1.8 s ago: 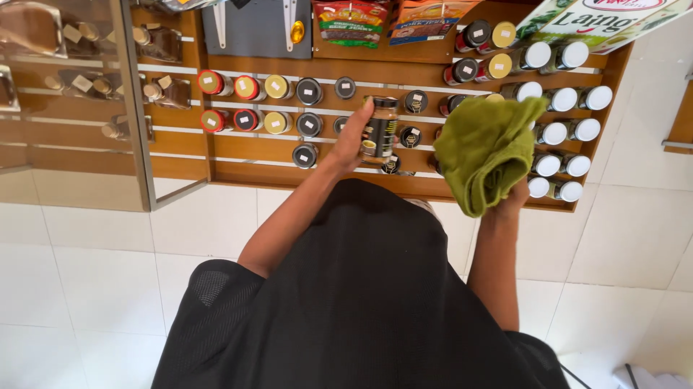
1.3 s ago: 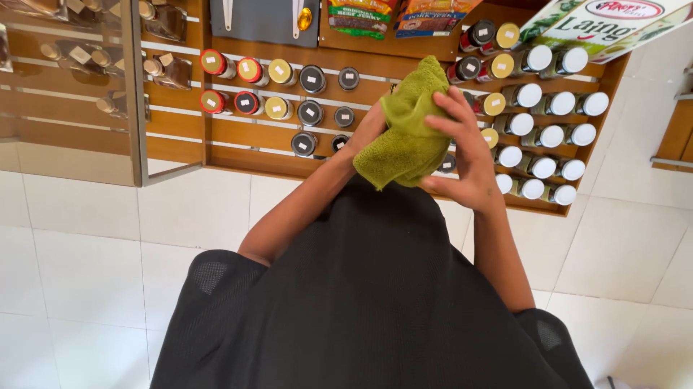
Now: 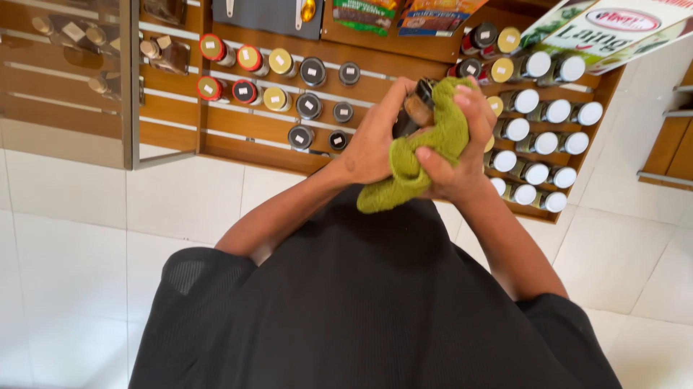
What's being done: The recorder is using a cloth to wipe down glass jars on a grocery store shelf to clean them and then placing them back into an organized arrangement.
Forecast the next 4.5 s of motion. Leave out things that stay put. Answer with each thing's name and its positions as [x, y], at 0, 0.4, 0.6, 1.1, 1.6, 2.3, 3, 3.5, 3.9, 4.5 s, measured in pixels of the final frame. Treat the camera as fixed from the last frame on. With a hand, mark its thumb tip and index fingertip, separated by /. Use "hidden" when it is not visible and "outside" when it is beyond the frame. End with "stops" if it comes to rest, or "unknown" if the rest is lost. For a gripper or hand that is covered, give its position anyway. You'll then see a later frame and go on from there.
green cloth: [426, 151] [419, 157] [416, 165] [400, 167] [403, 173] [405, 172] [444, 152] [414, 161] [394, 162] [399, 177]
black-lidded jar with black and gold label: [416, 113] [406, 122] [403, 126] [389, 135] [388, 138] [384, 150] [385, 138] [377, 128] [372, 127] [390, 109]
left hand: [435, 133]/[429, 95] [421, 142]/[426, 95] [421, 157]/[412, 93] [387, 159]/[418, 123] [374, 153]/[420, 129] [380, 138]/[413, 133] [359, 104]/[411, 135] [373, 116]/[393, 114] [368, 113]/[386, 111] [400, 136]/[393, 95]
right hand: [400, 149]/[423, 144] [412, 155]/[419, 150] [400, 166]/[411, 168] [383, 176]/[391, 181] [390, 184]/[402, 196] [387, 176]/[405, 187] [409, 187]/[430, 134] [399, 182]/[420, 129] [375, 180]/[403, 136] [387, 195]/[412, 155]

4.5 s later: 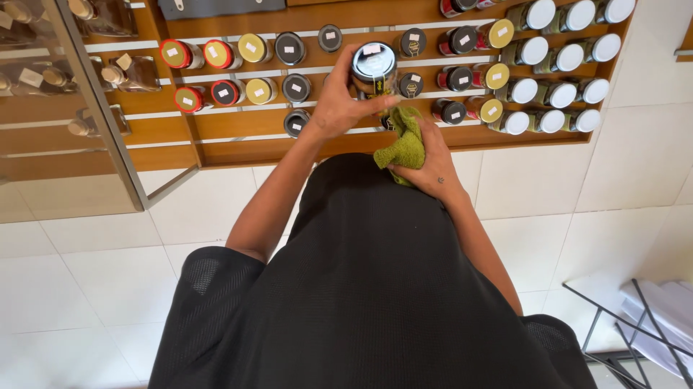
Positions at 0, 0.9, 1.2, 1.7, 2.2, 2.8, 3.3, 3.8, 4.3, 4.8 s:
green cloth: [402, 145] [376, 41] [369, 30] [368, 32] [396, 29] [442, 125] [444, 133] [438, 135] [375, 98] [356, 65]
black-lidded jar with black and gold label: [375, 71] [320, 80] [294, 117] [280, 133] [315, 68] [367, 39] [370, 45] [379, 38] stops
black-lidded jar with black and gold label: [367, 74] [367, 74] [367, 74] [367, 74] [367, 74] [367, 74] [367, 74] [377, 70] [344, 61] [296, 71]
left hand: [393, 102]/[375, 50] [348, 82]/[312, 49] [316, 109]/[283, 84] [299, 121]/[267, 101] [329, 66]/[306, 33] [374, 47]/[371, 10] [374, 54]/[371, 14] [369, 93]/[396, 67] [346, 80]/[348, 48] [304, 91]/[275, 53]
right hand: [392, 168]/[413, 116] [371, 72]/[384, 7] [369, 67]/[360, 6] [370, 41]/[353, 21] [404, 43]/[410, 8] [446, 132]/[459, 107] [447, 140]/[459, 117] [439, 139]/[455, 121] [381, 113]/[394, 83] [357, 81]/[365, 55]

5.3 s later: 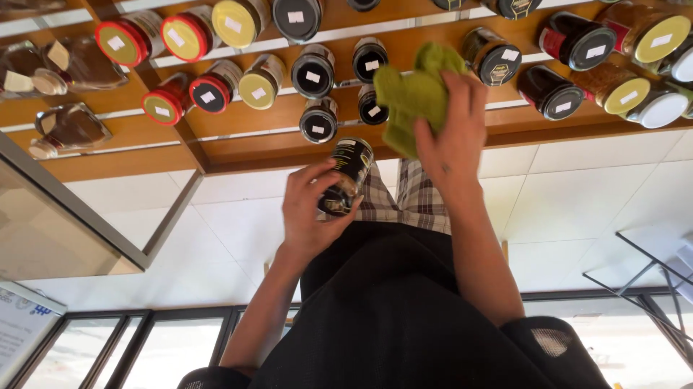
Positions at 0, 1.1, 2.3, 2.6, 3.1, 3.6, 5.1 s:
green cloth: [417, 97] [428, 200] [488, 159] [447, 112] [445, 120] [482, 176] [489, 157]
black-lidded jar with black and gold label: [344, 176] [379, 165] [410, 160] stops
black-lidded jar with black and gold label: [455, 126] [455, 126] [452, 142] [431, 206] [426, 199] [430, 154] [460, 159]
black-lidded jar with black and gold label: [493, 58] [493, 58] [493, 58] [493, 58] [493, 58] [493, 58] [505, 75]
left hand: [356, 200]/[335, 175] [389, 174]/[376, 154] [463, 166]/[466, 134] [437, 235]/[437, 203] [432, 224]/[432, 196] [429, 170]/[438, 147] [520, 95]/[521, 52]
right hand: [422, 119]/[445, 73] [439, 209]/[440, 178] [491, 166]/[509, 140] [441, 130]/[446, 104] [436, 145]/[427, 128] [484, 196]/[479, 175] [482, 173]/[500, 142]

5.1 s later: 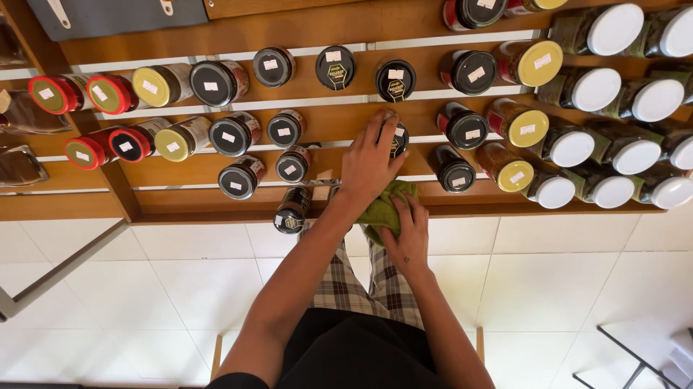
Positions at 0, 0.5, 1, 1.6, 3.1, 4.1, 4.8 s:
green cloth: [388, 211] [384, 135] [361, 128] [390, 224] [392, 212] [365, 125] [353, 158]
black-lidded jar with black and gold label: [395, 80] [395, 80] [395, 80] [395, 80] [395, 80] [294, 187] [281, 185]
black-lidded jar with black and gold label: [392, 136] [319, 194] [291, 197] [334, 189] [358, 205] stops
left hand: [405, 154]/[394, 117] [333, 212]/[305, 188] [303, 216]/[278, 192] [339, 219]/[338, 181] [373, 129]/[381, 70] [309, 210]/[303, 181] [298, 199]/[290, 171]
right hand: [383, 226]/[395, 197] [377, 156]/[385, 124] [349, 154]/[345, 124] [382, 242]/[387, 217] [399, 235]/[412, 199] [353, 144]/[357, 114] [362, 183]/[355, 148]

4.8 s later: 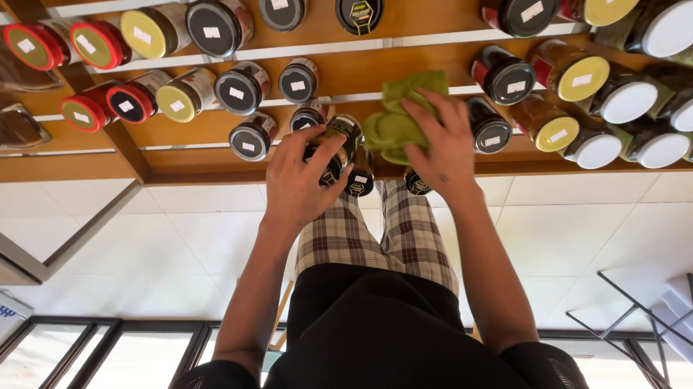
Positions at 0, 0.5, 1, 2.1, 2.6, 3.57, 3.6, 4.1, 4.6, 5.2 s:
green cloth: [403, 117] [459, 211] [448, 197] [437, 201] [387, 205] [414, 202] [409, 198] [452, 164] [456, 162] [447, 152]
black-lidded jar with black and gold label: [331, 151] [345, 137] [388, 164] [372, 199] [364, 186] [379, 196] [377, 192] [370, 169] [404, 155] [426, 72]
left hand: [347, 165]/[340, 136] [351, 158]/[358, 128] [404, 198]/[378, 127] [350, 197]/[367, 154] [369, 208]/[383, 178] [367, 200]/[397, 161] [353, 196]/[397, 166] [341, 169]/[393, 155] [418, 186]/[404, 125] [445, 95]/[430, 32]
right hand: [412, 144]/[407, 105] [463, 225]/[475, 195] [444, 217]/[479, 155] [369, 253]/[392, 159] [368, 242]/[403, 179] [414, 195]/[427, 153] [409, 199]/[427, 154] [399, 240]/[426, 164] [411, 195]/[415, 178] [418, 176]/[443, 143]

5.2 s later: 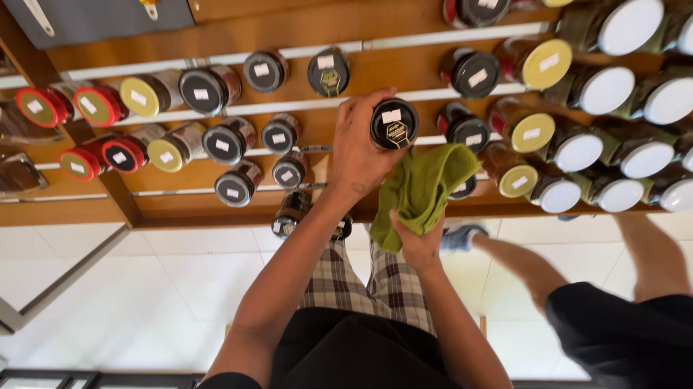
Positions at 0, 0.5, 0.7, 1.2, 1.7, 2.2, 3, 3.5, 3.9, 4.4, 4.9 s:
green cloth: [420, 192] [409, 198] [411, 197] [415, 197] [420, 204] [495, 236] [359, 240] [373, 237] [327, 237] [358, 220] [346, 212]
black-lidded jar with black and gold label: [393, 124] [400, 87] [399, 86] [394, 83] [390, 79] stops
black-lidded jar with black and gold label: hidden hidden hidden hidden hidden [381, 198] [347, 211] [349, 212] [336, 202] [345, 203] [342, 190]
left hand: [411, 143]/[393, 92] [404, 108]/[397, 59] [403, 108]/[396, 58] [394, 109]/[401, 52] [403, 130]/[377, 66] [366, 234]/[362, 198] [359, 247]/[353, 178] [357, 231]/[344, 196] [325, 227]/[338, 189] [343, 217]/[340, 187] [328, 211]/[347, 188]
right hand: [394, 214]/[417, 184] [381, 222]/[406, 188] [383, 222]/[407, 190] [385, 222]/[408, 190] [393, 232]/[418, 203] [468, 270]/[492, 241] [346, 295]/[366, 222] [346, 265]/[359, 225] [330, 294]/[316, 231] [352, 238]/[379, 186] [332, 253]/[360, 196]

